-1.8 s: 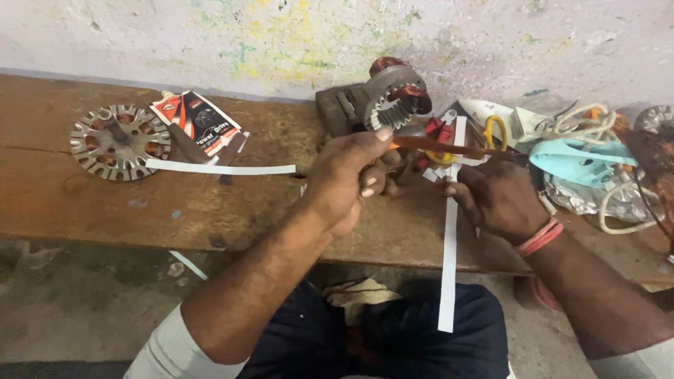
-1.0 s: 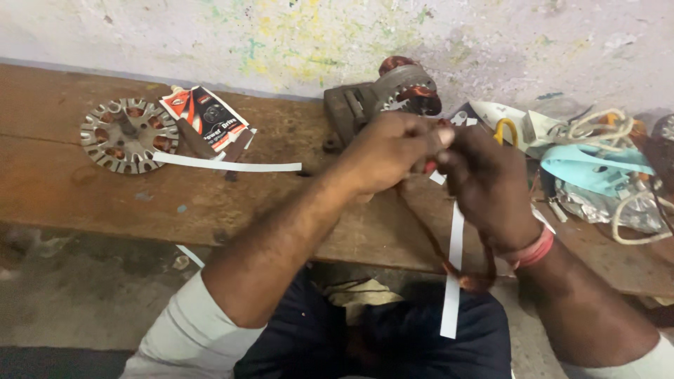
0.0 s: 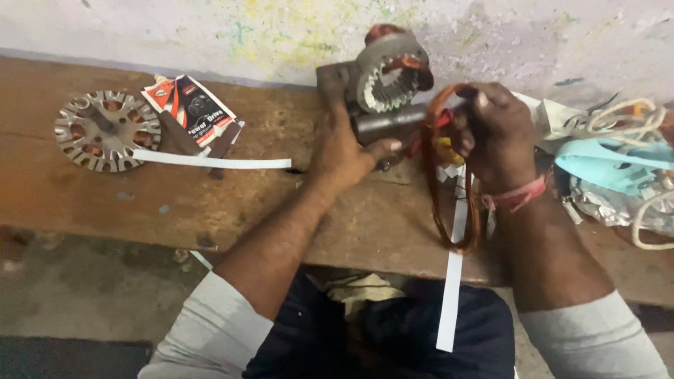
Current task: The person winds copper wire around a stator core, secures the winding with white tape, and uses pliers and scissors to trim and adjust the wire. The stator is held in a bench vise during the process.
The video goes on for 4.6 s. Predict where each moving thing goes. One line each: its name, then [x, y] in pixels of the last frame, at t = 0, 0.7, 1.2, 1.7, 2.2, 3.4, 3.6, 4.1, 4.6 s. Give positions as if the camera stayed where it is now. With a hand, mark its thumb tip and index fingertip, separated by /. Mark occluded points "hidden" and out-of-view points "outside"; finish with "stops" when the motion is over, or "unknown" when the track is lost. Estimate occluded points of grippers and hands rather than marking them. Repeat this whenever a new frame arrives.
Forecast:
copper wire coil: [451, 168] [454, 208] [439, 221] [437, 221] [442, 216] [431, 219] [428, 220] [430, 216] [440, 212]
left hand: [396, 146]/[327, 74] [432, 176]/[409, 129] [426, 142]/[434, 127] [422, 132]/[423, 128] [420, 143]/[423, 114] [420, 151]/[423, 103] [418, 151]/[424, 108] [413, 146]/[423, 131] [420, 141]/[424, 121]
right hand: [486, 100]/[467, 91] [454, 134]/[447, 138] [446, 147]/[440, 141] [450, 154]/[440, 150] [453, 139]/[444, 137] [457, 130]/[456, 126] [464, 132]/[464, 118] [517, 112]/[515, 84] [442, 143]/[438, 125]

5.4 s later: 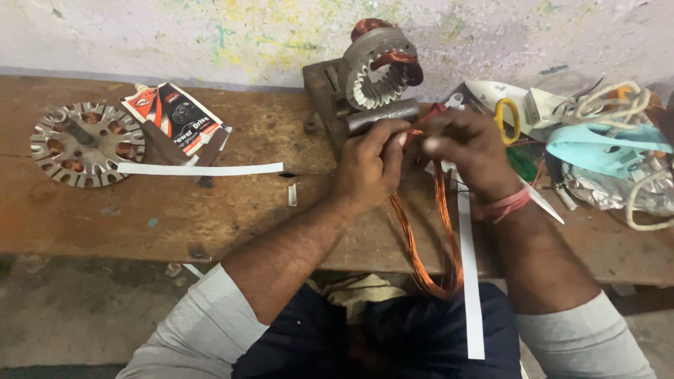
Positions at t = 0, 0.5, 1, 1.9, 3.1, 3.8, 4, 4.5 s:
left hand: [403, 136]/[406, 123] [403, 139]/[408, 126] [401, 142]/[407, 124] [401, 147]/[414, 130] [404, 144]/[412, 126] [403, 145]/[410, 128] [403, 144]/[411, 127] [410, 151]/[414, 146]
right hand: [427, 145]/[421, 129] [423, 142]/[412, 136] [436, 139]/[433, 132] [440, 120]/[421, 142] [417, 149]/[416, 141] [429, 133]/[427, 130] [431, 134]/[426, 129] [421, 147]/[425, 141]

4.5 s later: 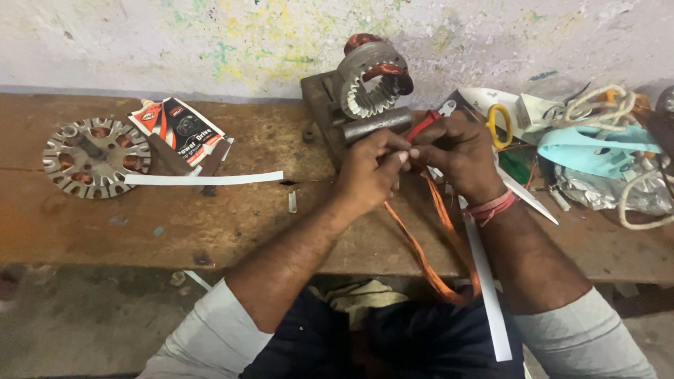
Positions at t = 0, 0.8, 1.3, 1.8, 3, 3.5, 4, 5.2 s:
copper wire coil: [432, 226] [395, 241] [394, 241] [406, 228] [414, 168] [427, 149] [434, 149] [443, 213]
left hand: [406, 156]/[409, 151] [418, 167]/[416, 164] [412, 165]/[411, 168] [401, 148]/[403, 142] [367, 108]/[369, 145] [375, 142]/[400, 161] [385, 154]/[401, 171] [399, 160]/[394, 144]
right hand: [416, 152]/[419, 146] [418, 152]/[424, 145] [469, 111]/[476, 101] [407, 176]/[407, 169] [430, 181]/[419, 167] [458, 115]/[470, 102] [474, 122]/[477, 104] [427, 163]/[429, 160]

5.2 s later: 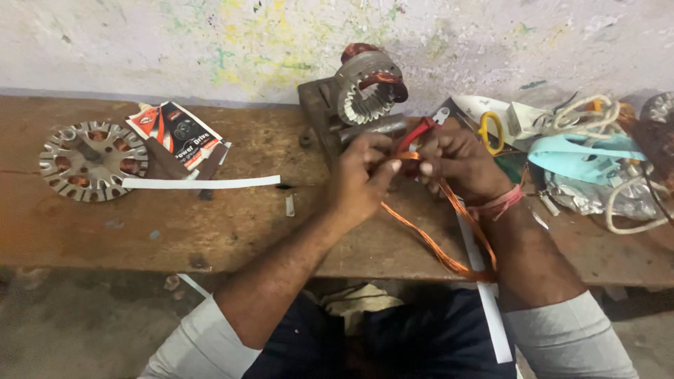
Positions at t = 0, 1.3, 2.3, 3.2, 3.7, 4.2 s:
copper wire coil: [440, 218] [413, 243] [419, 229] [415, 232] [420, 225] [410, 238]
left hand: [397, 165]/[393, 149] [393, 175]/[391, 169] [384, 162]/[392, 147] [386, 166]/[398, 150] [386, 166]/[398, 145] [389, 166]/[396, 139]
right hand: [425, 168]/[426, 166] [415, 156]/[416, 140] [408, 180]/[402, 148] [400, 174]/[402, 148] [407, 170]/[409, 151] [410, 180]/[405, 160]

